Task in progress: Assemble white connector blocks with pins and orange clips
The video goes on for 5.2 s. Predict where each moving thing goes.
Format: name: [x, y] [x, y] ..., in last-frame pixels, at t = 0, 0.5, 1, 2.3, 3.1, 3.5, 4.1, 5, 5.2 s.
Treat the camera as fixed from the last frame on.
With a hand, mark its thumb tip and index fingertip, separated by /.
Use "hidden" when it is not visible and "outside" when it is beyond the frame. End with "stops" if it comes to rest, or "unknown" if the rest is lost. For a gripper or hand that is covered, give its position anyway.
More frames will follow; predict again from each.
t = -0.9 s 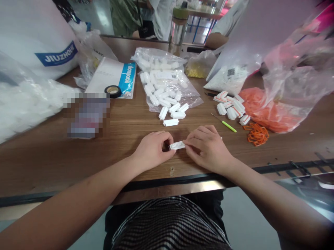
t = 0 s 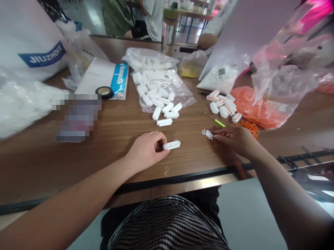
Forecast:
tiny white pin: hidden [193, 140] [175, 142] hidden hidden hidden hidden hidden hidden
right hand: [215, 136]/[214, 135] [198, 139]/[197, 140] [178, 142]/[178, 145] [213, 135]/[212, 136] [221, 135]/[220, 136] [222, 132]/[223, 136] [212, 132]/[213, 134] [146, 180]/[143, 182] [130, 185]/[128, 187]

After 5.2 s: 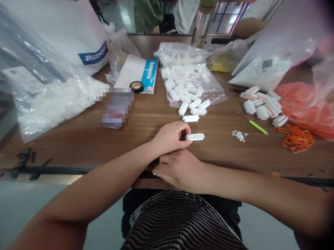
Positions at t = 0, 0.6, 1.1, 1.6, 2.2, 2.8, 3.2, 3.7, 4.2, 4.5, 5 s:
tiny white pin: [155, 174] [183, 154] [205, 138] [203, 139] [206, 139] [205, 139] hidden hidden hidden hidden hidden
tiny white pin: hidden hidden hidden hidden hidden hidden hidden [225, 139] [212, 138] [202, 138] hidden
left hand: [189, 142]/[187, 138] [189, 142]/[188, 139] [192, 145]/[190, 141] [192, 145]/[190, 141] [192, 145]/[190, 141] [192, 144]/[190, 141] [192, 145]/[190, 142] [191, 145]/[190, 142] [192, 145]/[194, 142] stops
right hand: [157, 172]/[154, 174] [162, 175]/[161, 176] [207, 140]/[208, 143] [205, 140]/[204, 141] [209, 142]/[206, 139] [209, 141]/[204, 141] [219, 135]/[216, 136] [229, 140]/[226, 140] [216, 138]/[215, 140] [206, 139]/[205, 141] [205, 138]/[204, 142]

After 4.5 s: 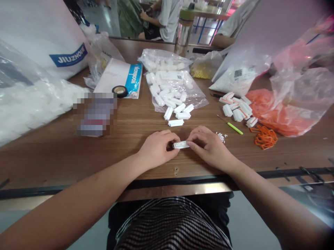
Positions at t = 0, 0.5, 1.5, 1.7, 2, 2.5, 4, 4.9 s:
right hand: [190, 143]/[189, 145] [189, 142]/[188, 145] [189, 148]/[185, 151] [219, 134]/[214, 132] [229, 136]/[226, 136] [231, 133]/[229, 134] [191, 141]/[191, 146] [215, 133]/[211, 132]

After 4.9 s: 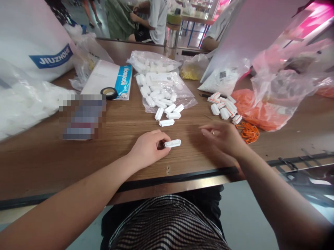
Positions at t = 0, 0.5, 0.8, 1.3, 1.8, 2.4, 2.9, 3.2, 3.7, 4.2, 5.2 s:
tiny white pin: hidden hidden hidden hidden [203, 134] [180, 141] hidden hidden hidden hidden hidden
right hand: [203, 131]/[200, 131] [214, 133]/[214, 135] [215, 134]/[213, 134] [215, 134]/[216, 137] [206, 134]/[207, 136] [182, 141]/[184, 144] [181, 141]/[182, 145] [181, 146]/[183, 149] [211, 130]/[210, 131] [211, 132]/[211, 134] [212, 131]/[213, 133]

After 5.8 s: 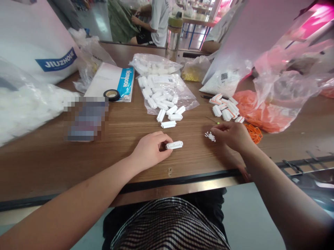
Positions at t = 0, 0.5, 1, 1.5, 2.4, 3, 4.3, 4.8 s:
green-handled pick tool: [219, 123] [219, 123] [219, 123] [219, 123] [219, 123] [218, 121] [197, 129] [195, 130]
right hand: [212, 130]/[213, 133] [181, 142]/[182, 144] [182, 142]/[183, 146] [187, 144]/[182, 142] [194, 141]/[187, 136] [221, 123]/[221, 123] [182, 123]/[183, 138] [181, 124]/[182, 139]

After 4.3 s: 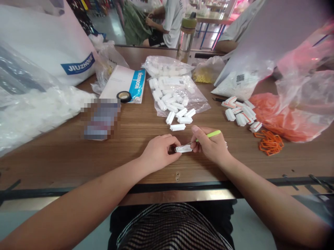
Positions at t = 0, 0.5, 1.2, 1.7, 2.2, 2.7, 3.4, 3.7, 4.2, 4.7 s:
green-handled pick tool: [210, 135] [208, 136] [209, 138] [204, 143] [210, 140] [209, 141] [207, 143] [202, 143] [212, 143] [210, 143]
right hand: [193, 127]/[193, 143] [191, 128]/[192, 144] [193, 130]/[193, 146] [189, 135]/[192, 151] [193, 131]/[193, 148] [193, 133]/[193, 150] [191, 134]/[192, 151] [187, 135]/[192, 152] [196, 133]/[194, 150] [194, 133]/[194, 150]

